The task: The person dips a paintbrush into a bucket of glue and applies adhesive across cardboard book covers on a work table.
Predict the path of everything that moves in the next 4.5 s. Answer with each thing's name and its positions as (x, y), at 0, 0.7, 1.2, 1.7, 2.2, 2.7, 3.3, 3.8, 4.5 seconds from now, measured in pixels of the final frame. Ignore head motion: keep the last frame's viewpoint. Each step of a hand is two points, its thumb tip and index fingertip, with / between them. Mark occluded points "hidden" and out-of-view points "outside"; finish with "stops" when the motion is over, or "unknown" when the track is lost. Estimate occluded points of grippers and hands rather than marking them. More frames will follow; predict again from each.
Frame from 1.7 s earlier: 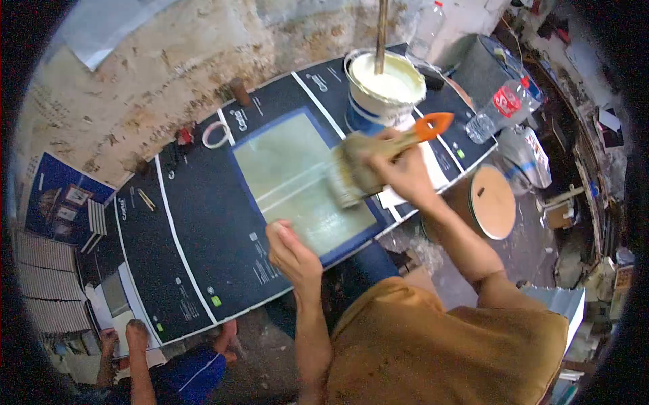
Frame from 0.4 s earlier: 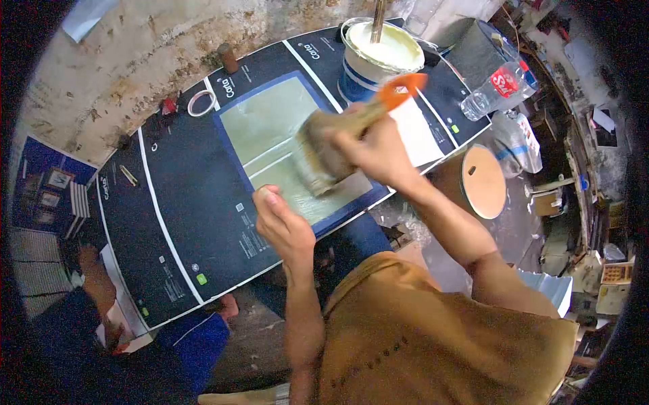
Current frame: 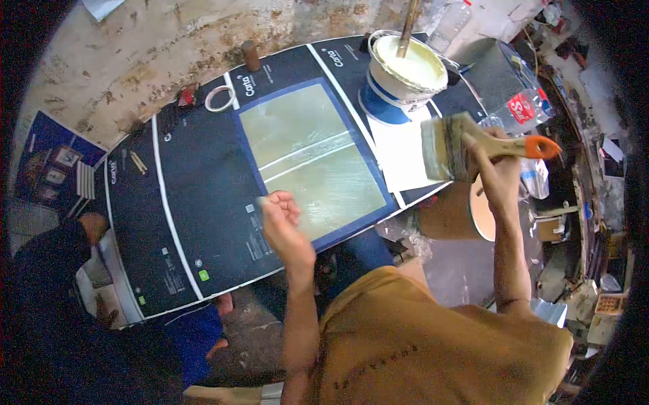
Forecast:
wide paintbrush with orange-tipped wooden handle: (482, 148) (255, 195) (279, 177) (302, 282) (323, 275) (348, 292) (296, 295) (304, 315) (322, 191)
left hand: (256, 202)/(289, 198) (266, 59)/(269, 96) (284, 66)/(273, 100) (279, 78)/(267, 93) (283, 79)/(276, 87) (285, 81)/(273, 91) (282, 78)/(271, 88) (284, 72)/(276, 83) (301, 75)/(271, 89)
right hand: (468, 140)/(474, 139) (259, 192)/(232, 185) (288, 190)/(272, 173) (312, 283)/(287, 274) (328, 272)/(298, 254) (355, 289)/(327, 275) (313, 302)/(286, 286) (308, 301)/(285, 291) (336, 205)/(315, 194)

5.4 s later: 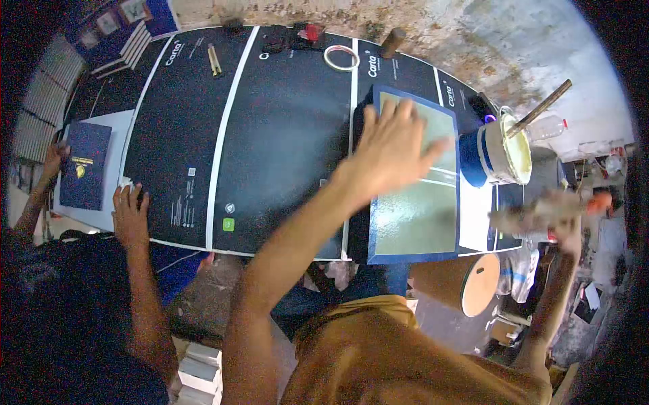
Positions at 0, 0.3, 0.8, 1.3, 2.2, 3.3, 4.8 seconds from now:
wide paintbrush with orange-tipped wooden handle: (548, 212) (470, 121) (435, 46) (408, 48) (487, 167) (449, 154) (478, 157)
left hand: (445, 148)/(419, 124) (424, 252)/(399, 228) (425, 250)/(396, 239) (428, 251)/(398, 229) (405, 242)/(396, 230) (411, 255)/(398, 234) (410, 254)/(398, 233)
right hand: (546, 224)/(548, 203) (474, 128)/(469, 121) (433, 60)/(430, 48) (410, 56)/(403, 49) (481, 158)/(486, 155) (442, 174)/(439, 157) (471, 171)/(469, 147)

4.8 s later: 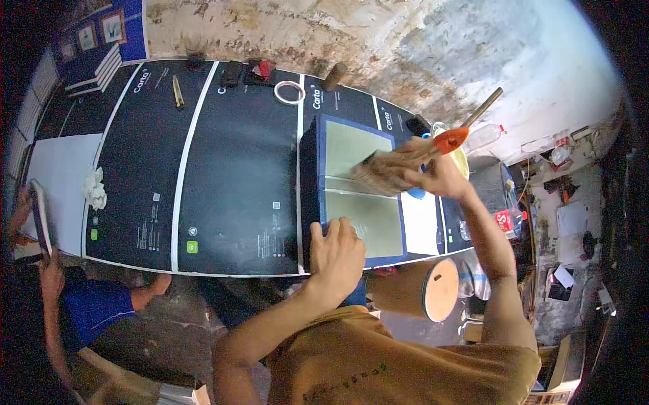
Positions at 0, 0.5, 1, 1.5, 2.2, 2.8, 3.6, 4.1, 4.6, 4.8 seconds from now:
wide paintbrush with orange-tipped wooden handle: (408, 162) (416, 177) (378, 166) (486, 225) (409, 129) (392, 99) (466, 223) (446, 248) (457, 240) (454, 242)
blue-edged cardboard book cover: (363, 187) (363, 187) (363, 187) (363, 187) (349, 190) (352, 189) (351, 194) (344, 195) (347, 198) (349, 201)
left hand: (361, 254)/(347, 237) (362, 253)/(346, 236) (359, 256)/(348, 236) (371, 248)/(355, 226) (325, 173)/(316, 177) (323, 177)/(316, 185) (319, 181)/(314, 188) (310, 180)/(299, 186) (309, 177)/(306, 185) (306, 189)/(303, 195)
right hand: (403, 174)/(399, 155) (418, 185)/(416, 175) (368, 164)/(370, 153) (487, 220)/(489, 216) (409, 131)/(404, 127) (385, 103)/(388, 102) (462, 216)/(462, 214) (417, 217)/(417, 210) (421, 216)/(420, 207) (434, 218)/(430, 209)

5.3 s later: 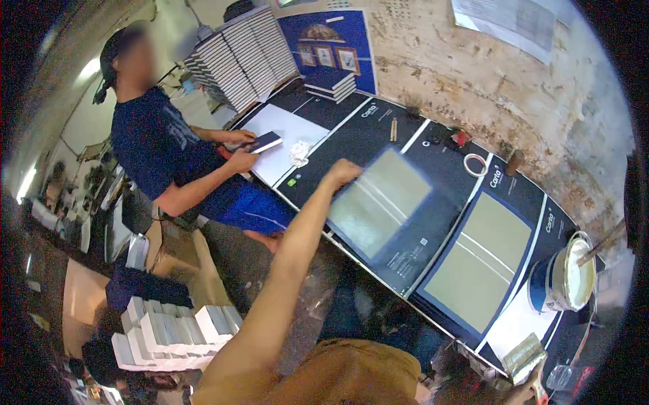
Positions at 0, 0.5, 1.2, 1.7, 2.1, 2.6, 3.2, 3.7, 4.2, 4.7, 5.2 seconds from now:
wide paintbrush with orange-tipped wooden handle: (530, 371) (532, 365) (550, 331) (539, 319) (535, 319) (530, 322) (528, 322) (538, 320) (540, 324) (538, 323) hidden
blue-edged cardboard book cover: (380, 202) (356, 192) stops
left hand: (359, 174)/(358, 173) (367, 83)/(362, 74) (481, 282)/(486, 259) (481, 282)/(488, 261) (479, 285)/(486, 264) (480, 284)/(488, 265) (479, 283)/(483, 248) (117, 285)/(111, 256) (113, 300)/(107, 271) (112, 291)/(105, 265) (386, 208)/(385, 190)
right hand: (547, 356)/(541, 345) (545, 365)/(537, 351) (555, 338)/(561, 323) (544, 342)/(545, 326) (537, 341)/(539, 328) (534, 344)/(533, 331) (534, 342)/(532, 329) (543, 339)/(542, 326) (540, 339)/(544, 327) (542, 345)/(545, 325) (539, 341)/(538, 329)

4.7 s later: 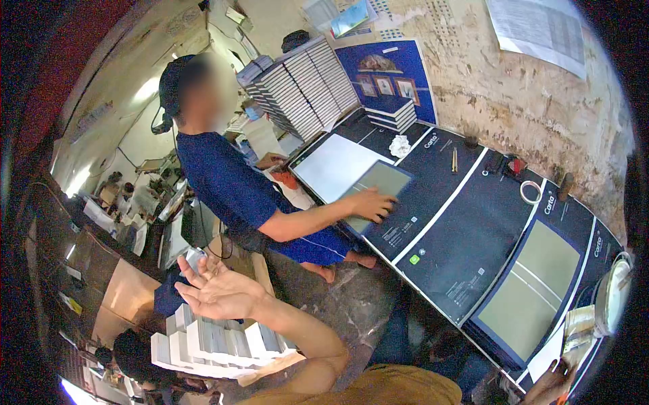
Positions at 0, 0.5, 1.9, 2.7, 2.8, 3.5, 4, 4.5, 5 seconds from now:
wide paintbrush with orange-tipped wooden handle: (576, 349) hidden hidden hidden hidden (581, 320) (577, 361) (574, 370) (560, 274)
left hand: (182, 295)/(179, 272) (449, 237)/(449, 221) (532, 304)/(535, 293) (529, 299)/(532, 290) (522, 291)/(525, 284) (505, 269)/(517, 272) (504, 274)/(514, 277) (501, 273)/(513, 277) (510, 277)/(515, 282)

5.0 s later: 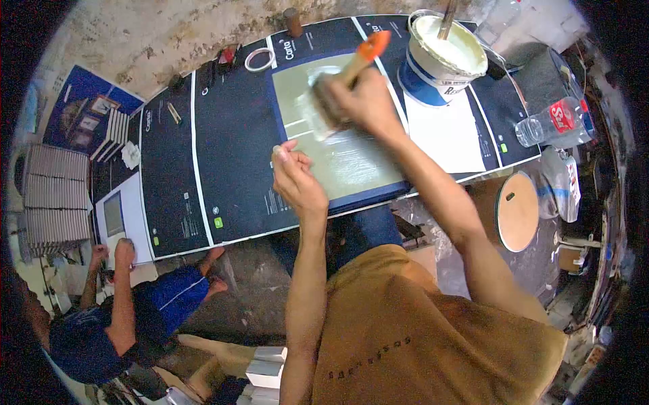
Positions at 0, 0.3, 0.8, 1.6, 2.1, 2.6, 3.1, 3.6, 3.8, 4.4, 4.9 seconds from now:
wide paintbrush with orange-tipped wooden handle: (341, 86) (442, 64) (346, 18) (349, 26) (302, 41) (270, 50) (346, 30) (361, 32) (376, 80) (459, 123) (468, 165)
right hand: (327, 82)/(345, 89) (418, 52)/(428, 54) (342, 5)/(356, 8) (354, 22)/(363, 23) (290, 31)/(290, 26) (273, 43)/(272, 42) (339, 19)/(350, 21) (348, 38)/(365, 40) (359, 85)/(377, 87) (439, 114)/(451, 122) (454, 154)/(468, 164)

